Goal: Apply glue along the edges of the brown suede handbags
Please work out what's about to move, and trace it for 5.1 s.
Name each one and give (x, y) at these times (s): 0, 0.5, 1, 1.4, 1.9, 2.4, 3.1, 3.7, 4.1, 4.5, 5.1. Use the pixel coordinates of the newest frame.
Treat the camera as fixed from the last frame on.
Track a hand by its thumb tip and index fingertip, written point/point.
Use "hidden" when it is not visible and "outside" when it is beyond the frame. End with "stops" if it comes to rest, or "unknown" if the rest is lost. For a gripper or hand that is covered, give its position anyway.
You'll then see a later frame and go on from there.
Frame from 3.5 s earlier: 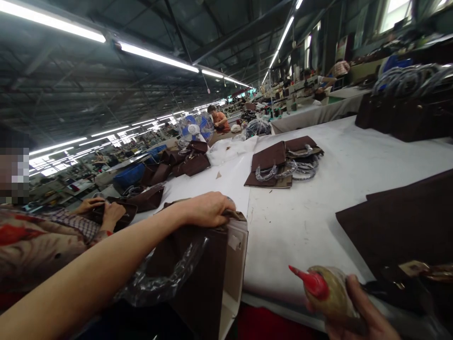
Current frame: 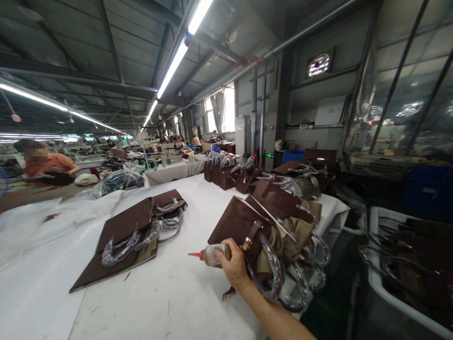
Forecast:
glue bottle with red nozzle: (214, 255) (203, 272) (204, 302) outside outside outside outside outside outside outside outside
right hand: (216, 248)/(220, 249) (207, 264)/(210, 262) (205, 292)/(214, 287) outside outside outside outside outside outside outside outside

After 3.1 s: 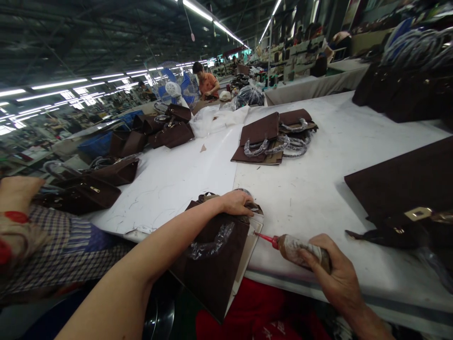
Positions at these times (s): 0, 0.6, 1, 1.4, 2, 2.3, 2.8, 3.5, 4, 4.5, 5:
glue bottle with red nozzle: (300, 251) (297, 265) (296, 274) (298, 271) (301, 280) (302, 283) (308, 287) (330, 250) (326, 242) (329, 245) (329, 247)
brown suede handbag with wrapped handles: (216, 257) (217, 256) (217, 255) (218, 253) (220, 253) (220, 253) (219, 246) (241, 224) (240, 225) (240, 231) (241, 235)
left hand: (251, 215)/(251, 210) (252, 214)/(252, 210) (252, 214)/(251, 209) (252, 213)/(253, 209) (252, 210)/(254, 207) (252, 209)/(254, 206) (249, 198)/(249, 197) (264, 202)/(267, 205) (264, 209)/(268, 212) (263, 217)/(265, 221) (260, 223)/(262, 227)
right hand: (303, 249)/(307, 253) (300, 258)/(303, 263) (300, 267)/(302, 270) (300, 278)/(300, 276) (302, 284)/(301, 284) (303, 284)/(302, 283) (314, 285)/(315, 286) (332, 243)/(338, 249) (330, 234)/(338, 243) (332, 238)/(338, 246) (333, 242)/(338, 251)

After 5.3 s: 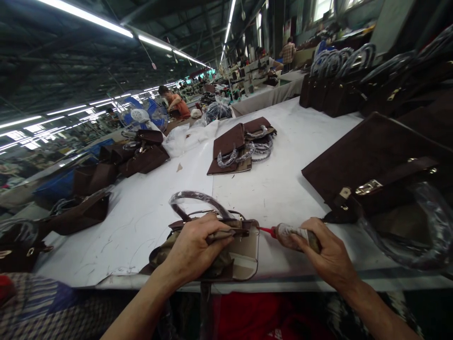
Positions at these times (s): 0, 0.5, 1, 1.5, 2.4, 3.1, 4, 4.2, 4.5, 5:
glue bottle with red nozzle: (294, 236) (294, 244) (297, 253) (296, 252) (295, 262) (297, 258) (296, 264) (300, 266) (302, 269) (301, 273)
brown suede handbag with wrapped handles: (211, 250) (211, 258) (212, 264) (214, 267) (213, 269) (213, 270) (211, 275) stops
left hand: (229, 233)/(231, 236) (226, 245)/(230, 246) (224, 253)/(229, 252) (224, 259)/(229, 256) (223, 275)/(227, 268) (221, 297)/(224, 284) (202, 315)/(211, 295) (201, 320)/(210, 301) (199, 323)/(208, 303) (199, 327)/(208, 306)
right hand: (296, 232)/(301, 237) (298, 239)/(305, 246) (296, 240)/(304, 246) (295, 241)/(304, 247) (298, 250)/(304, 256) (297, 253)/(301, 255) (295, 253)/(302, 259) (298, 257)/(306, 265) (299, 260)/(306, 269) (301, 262)/(307, 269)

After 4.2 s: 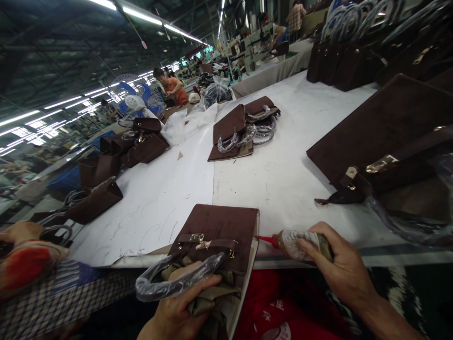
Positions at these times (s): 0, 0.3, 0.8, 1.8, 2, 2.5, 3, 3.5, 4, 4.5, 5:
glue bottle with red nozzle: (301, 246) (303, 248) (302, 251) (303, 254) (304, 254) (302, 248) (303, 252) (298, 260) (302, 262) (299, 263) (302, 276)
right hand: (300, 237)/(307, 245) (300, 240)/(307, 248) (302, 241)/(309, 248) (304, 245)/(309, 251) (303, 244)/(310, 250) (303, 239)/(308, 244) (304, 251)/(304, 248) (303, 262)/(298, 261) (303, 252)/(308, 258) (299, 255)/(305, 261) (302, 257)/(305, 262)

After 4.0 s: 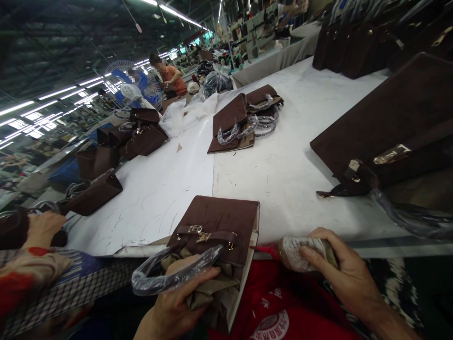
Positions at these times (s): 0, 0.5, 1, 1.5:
glue bottle with red nozzle: (303, 254) (300, 255) (302, 267) (302, 292)
right hand: (305, 245)/(309, 250) (301, 247)/(306, 253) (303, 249)/(307, 254) (302, 269)/(304, 271)

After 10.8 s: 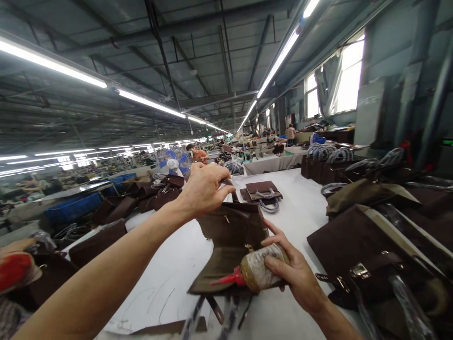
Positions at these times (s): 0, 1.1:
glue bottle with red nozzle: (260, 268) (271, 263)
brown suede handbag with wrapped handles: (230, 247) (250, 256)
left hand: (233, 187)/(229, 186) (210, 247)/(207, 234)
right hand: (265, 255)/(263, 247) (284, 249)/(280, 255)

